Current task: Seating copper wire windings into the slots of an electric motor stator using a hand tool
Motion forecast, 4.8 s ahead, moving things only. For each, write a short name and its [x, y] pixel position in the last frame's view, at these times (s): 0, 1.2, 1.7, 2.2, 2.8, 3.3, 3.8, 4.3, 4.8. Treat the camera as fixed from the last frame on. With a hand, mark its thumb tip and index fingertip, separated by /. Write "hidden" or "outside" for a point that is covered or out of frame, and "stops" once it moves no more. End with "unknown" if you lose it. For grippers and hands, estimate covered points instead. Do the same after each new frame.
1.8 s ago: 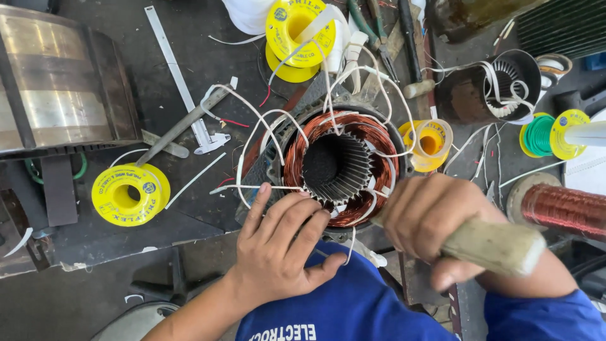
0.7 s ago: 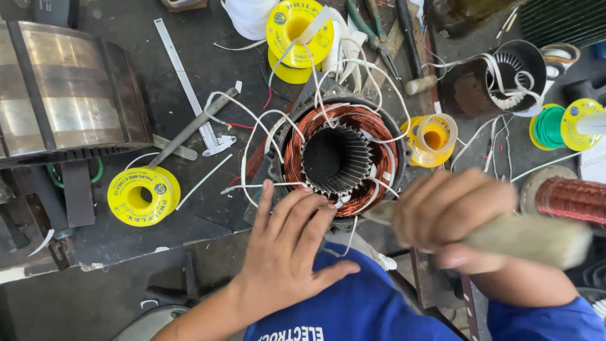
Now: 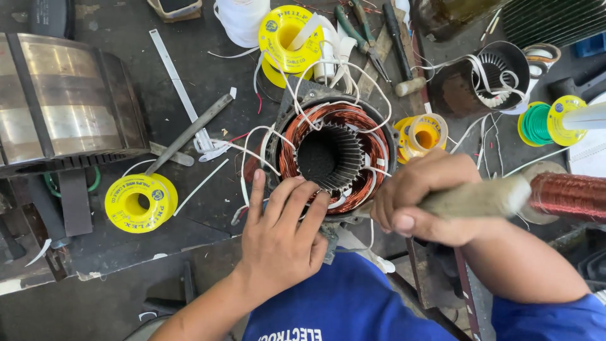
flat beige tamping stick: [445, 203] [430, 216] [454, 221] [441, 202] [429, 227] [424, 244] [378, 265] [528, 211] [427, 142]
left hand: [315, 225]/[326, 199] [314, 226]/[324, 197] [309, 225]/[320, 196] [295, 222]/[304, 207] [310, 227]/[312, 208] [306, 232]/[291, 214] [309, 243]/[296, 211] [299, 234]/[291, 209] [356, 265]/[320, 214]
right hand: [397, 221]/[407, 219] [392, 245]/[395, 238] [427, 244]/[423, 241] [406, 229]/[407, 225] [401, 245]/[395, 246] [390, 253]/[385, 248] [346, 276]/[344, 255] [592, 219]/[544, 214] [402, 156]/[395, 134]

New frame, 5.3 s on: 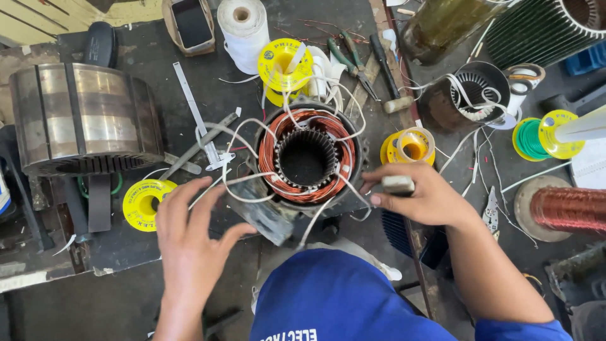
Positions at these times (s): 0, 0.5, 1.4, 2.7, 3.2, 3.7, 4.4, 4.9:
motor stator with copper windings: [306, 158] [308, 165] [307, 171] [300, 165] [287, 162] [285, 156] [285, 154] [289, 158]
flat beige tamping stick: [395, 186] [419, 115] [394, 177] [417, 104] [348, 111] [330, 105] [308, 115] [344, 183]
left hand: [258, 226]/[220, 188] [340, 186]/[336, 158] [295, 172]/[283, 145] [339, 216]/[344, 211] [306, 221]/[312, 225] [316, 220]/[317, 223] [312, 217]/[309, 222] [292, 225]/[307, 217]
right hand: [371, 202]/[362, 180] [390, 106]/[390, 98] [365, 173]/[361, 151] [395, 108]/[397, 110] [321, 115]/[336, 116] [305, 124]/[320, 125] [285, 143]/[304, 143] [295, 194]/[317, 198]

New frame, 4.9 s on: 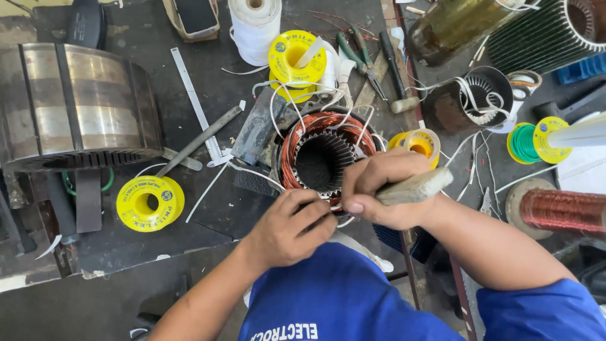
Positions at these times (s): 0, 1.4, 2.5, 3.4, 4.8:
flat beige tamping stick: [398, 192] [426, 134] [393, 169] [386, 238] [463, 185]
left hand: [326, 231]/[337, 221] [333, 223]/[324, 208] [340, 218]/[323, 207] [337, 221]/[319, 212] [338, 211]/[339, 204]
right hand: [345, 202]/[363, 206] [392, 132]/[404, 147] [346, 196]/[371, 187] [332, 238]/[358, 241] [432, 192]/[446, 187]

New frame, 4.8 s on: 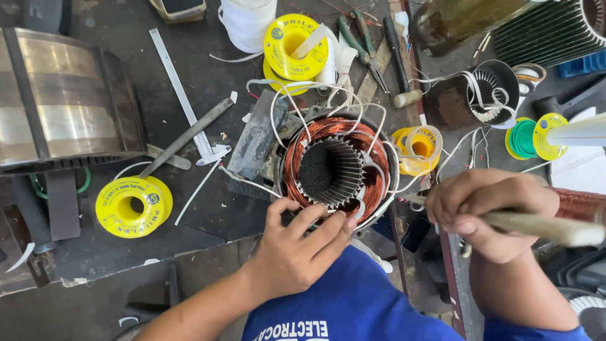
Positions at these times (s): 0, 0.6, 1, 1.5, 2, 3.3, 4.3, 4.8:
flat beige tamping stick: [497, 220] [411, 228] [412, 228] [419, 236] [397, 262] [474, 203] [493, 209] [434, 213]
left hand: [349, 234]/[350, 226] [357, 232]/[357, 224] [360, 233]/[359, 219] [349, 239]/[346, 227] [335, 235]/[346, 247] [335, 224]/[337, 222] [330, 236]/[333, 240] [319, 234]/[313, 230]
right hand: [461, 226]/[475, 218] [382, 224]/[373, 214] [378, 218]/[373, 209] [385, 227]/[377, 218] [377, 241]/[370, 232] [452, 236]/[436, 231] [480, 221]/[462, 223] [400, 223]/[393, 220]

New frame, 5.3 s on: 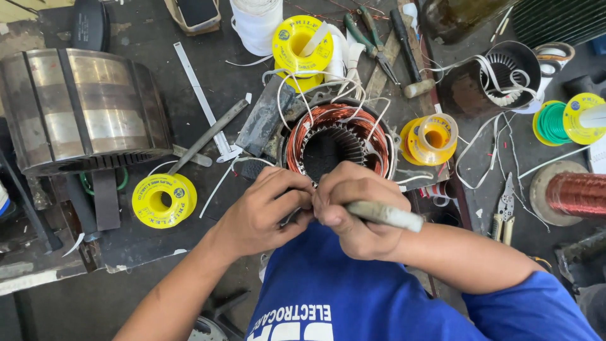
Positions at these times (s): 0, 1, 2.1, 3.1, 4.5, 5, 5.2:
flat beige tamping stick: [365, 210] [465, 131] [419, 187] [389, 229] [431, 182] [457, 167] [469, 182]
left hand: [313, 207]/[308, 205] [368, 212]/[368, 202] [355, 224]/[312, 198] [349, 227]/[305, 191] [351, 214]/[341, 213] [349, 213]/[339, 212] [345, 209]/[348, 212]
right hand: [325, 212]/[330, 209] [426, 168]/[427, 164] [372, 225]/[401, 206] [361, 241]/[364, 231] [383, 206]/[405, 196] [434, 187]/[446, 179] [467, 209]/[475, 192]

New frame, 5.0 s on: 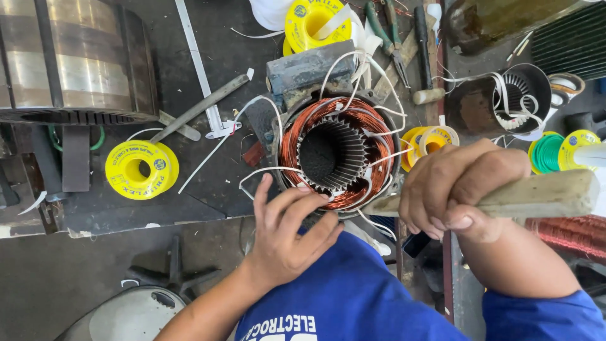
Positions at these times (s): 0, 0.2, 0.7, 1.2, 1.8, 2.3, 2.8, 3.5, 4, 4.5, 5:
flat beige tamping stick: [483, 201] [497, 222] [488, 221] [507, 189] [440, 234] [444, 199] [432, 218] [423, 193] [423, 172] [430, 247] [525, 173]
left hand: [343, 219]/[333, 217] [339, 215]/[342, 218] [338, 213]/[339, 215] [341, 216]/[335, 215] [341, 221]/[322, 217] [338, 222]/[316, 211] [340, 221]/[315, 217] [341, 221]/[313, 218] [344, 219]/[318, 219] [342, 221]/[316, 220] [331, 222]/[306, 213]
right hand: [454, 219]/[464, 210] [494, 256]/[497, 232] [455, 236]/[466, 231] [478, 203]/[491, 190] [396, 232]/[418, 229] [419, 200]/[435, 200] [382, 234]/[398, 224] [367, 211]/[403, 202] [370, 177]/[411, 178] [386, 239]/[414, 241] [537, 175]/[549, 168]

